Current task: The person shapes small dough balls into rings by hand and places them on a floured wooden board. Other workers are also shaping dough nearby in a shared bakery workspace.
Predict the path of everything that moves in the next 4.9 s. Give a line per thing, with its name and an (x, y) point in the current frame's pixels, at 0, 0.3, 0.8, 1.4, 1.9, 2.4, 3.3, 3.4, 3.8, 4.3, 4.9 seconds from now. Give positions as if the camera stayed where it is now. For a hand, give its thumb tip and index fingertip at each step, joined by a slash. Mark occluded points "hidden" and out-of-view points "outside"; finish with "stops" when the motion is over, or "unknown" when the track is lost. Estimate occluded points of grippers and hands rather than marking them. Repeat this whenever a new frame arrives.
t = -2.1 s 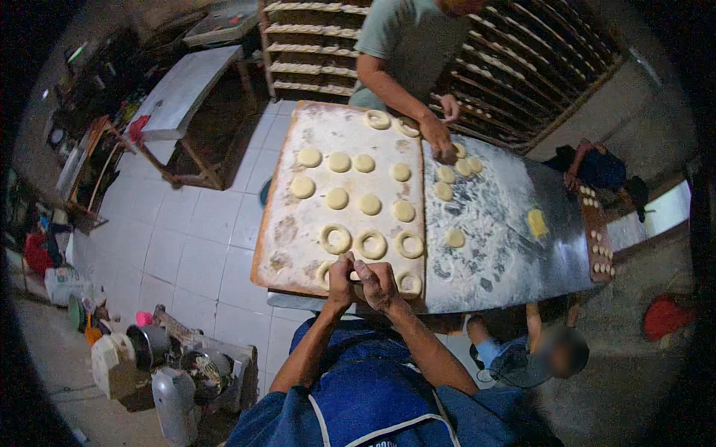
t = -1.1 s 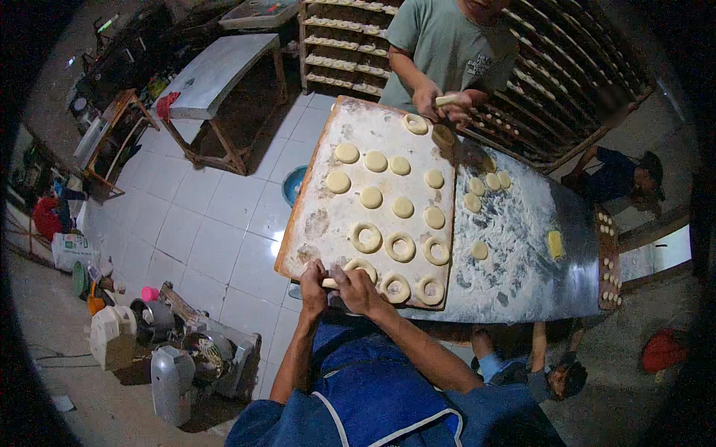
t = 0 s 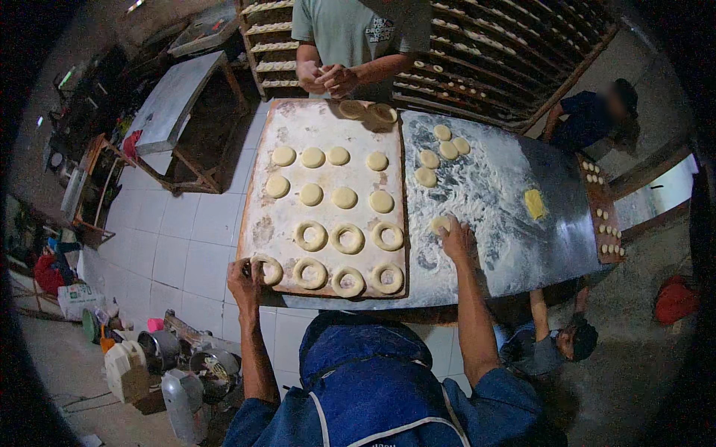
pale dough piece: (440, 225) (440, 230) (446, 235) (424, 244) (428, 259) (422, 262) (398, 265) (388, 268) (357, 269) (301, 267) (270, 240)
left hand: (258, 263)/(250, 261) (314, 288)/(311, 275) (299, 273)/(290, 266) (418, 255)/(415, 245) (425, 267)/(422, 257) (416, 274)/(408, 248) (384, 244)/(390, 258) (371, 246)/(380, 258) (336, 245)/(349, 261) (295, 251)/(302, 259) (262, 233)/(255, 231)
right hand: (442, 229)/(452, 218) (441, 231)/(449, 222) (447, 241)/(453, 233) (429, 251)/(430, 241) (424, 272)/(441, 243) (429, 244)/(421, 252) (416, 246)/(396, 259) (400, 249)/(391, 262) (369, 252)/(367, 267) (305, 261)/(307, 256) (317, 259)/(324, 233)

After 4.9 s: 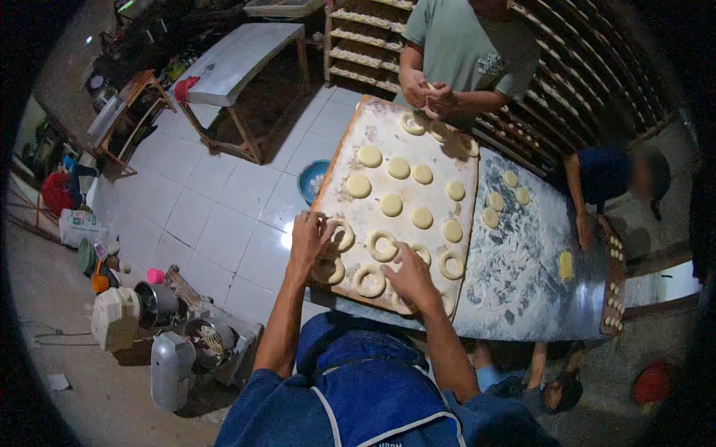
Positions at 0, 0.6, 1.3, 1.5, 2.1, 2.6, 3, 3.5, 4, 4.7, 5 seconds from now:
pale dough piece: (452, 230) (452, 230) (484, 244) (510, 254) (497, 273) (483, 289) (462, 282) (436, 292) (427, 292) (458, 273) (459, 223)
pale dough piece: (422, 217) (422, 217) (454, 226) (492, 266) stops
left hand: (330, 224)/(323, 219) (373, 274)/(373, 254) (464, 244)/(458, 233) (495, 271)/(497, 255) (495, 275)/(493, 272) (474, 292)/(477, 271) (457, 275)/(453, 276) (430, 267)/(431, 280) (421, 265)/(424, 278) (443, 249)/(441, 264) (443, 208)/(438, 214)
right hand: (384, 267)/(396, 243) (457, 243)/(464, 232) (479, 245)/(487, 236) (509, 248)/(515, 246) (495, 281)/(507, 266) (501, 276)/(484, 269) (473, 274)/(454, 286) (444, 280)/(437, 278) (447, 282)/(428, 290) (469, 262)/(453, 267) (464, 239)/(478, 226)

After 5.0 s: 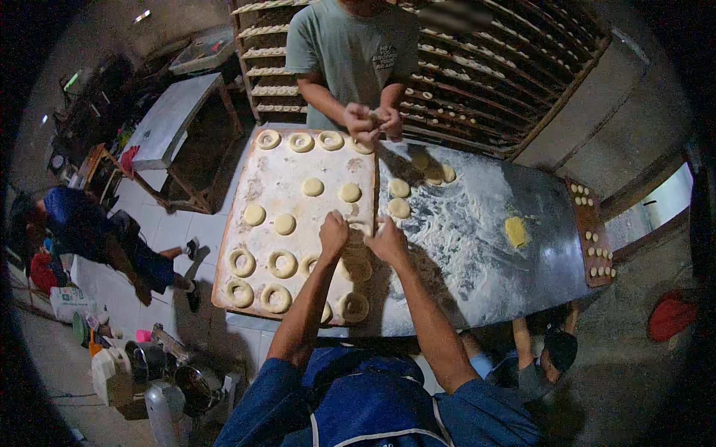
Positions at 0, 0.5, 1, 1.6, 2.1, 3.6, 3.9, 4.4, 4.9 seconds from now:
pale dough piece: (409, 262) (404, 264) (376, 271) (332, 290) (334, 286) (330, 257) (321, 234) stops
pale dough piece: (284, 223) (284, 223) (284, 223) (284, 223) (284, 223) (284, 223) (284, 223) (289, 217) (384, 259)
pale dough piece: (254, 215) (254, 215) (254, 215) (254, 215) (254, 215) (254, 215) (254, 215) (264, 214) (330, 236)
left hand: (340, 216)/(338, 224) (358, 238)/(353, 224) (375, 273)/(378, 269) (312, 285)/(315, 274) (326, 273)/(328, 280) (308, 239)/(315, 252) (301, 227)/(294, 223) (262, 217)/(257, 214) (334, 248)/(333, 233)
right hand: (367, 241)/(384, 224) (407, 267)/(414, 261) (379, 278)/(395, 258) (356, 277)/(348, 275) (342, 276)/(341, 279) (340, 249)/(342, 256) (338, 252)/(357, 227) (285, 227)/(288, 216) (381, 262)/(388, 258)

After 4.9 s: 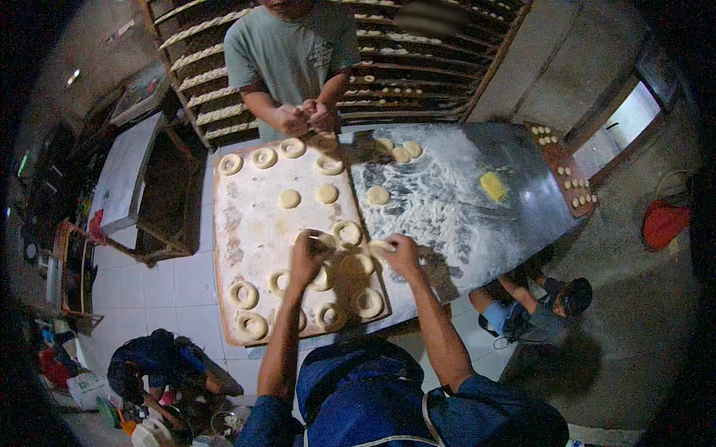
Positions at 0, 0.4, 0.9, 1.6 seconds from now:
pale dough piece: (381, 247) (427, 248) (426, 251) (410, 264)
pale dough piece: (323, 240) (415, 257) stops
left hand: (330, 250)/(324, 236) (419, 260)/(412, 250) (424, 254)/(420, 252) (392, 254)/(389, 250)
right hand: (379, 250)/(384, 245) (426, 252)/(435, 244) (425, 260)/(434, 240) (422, 247)/(406, 249)

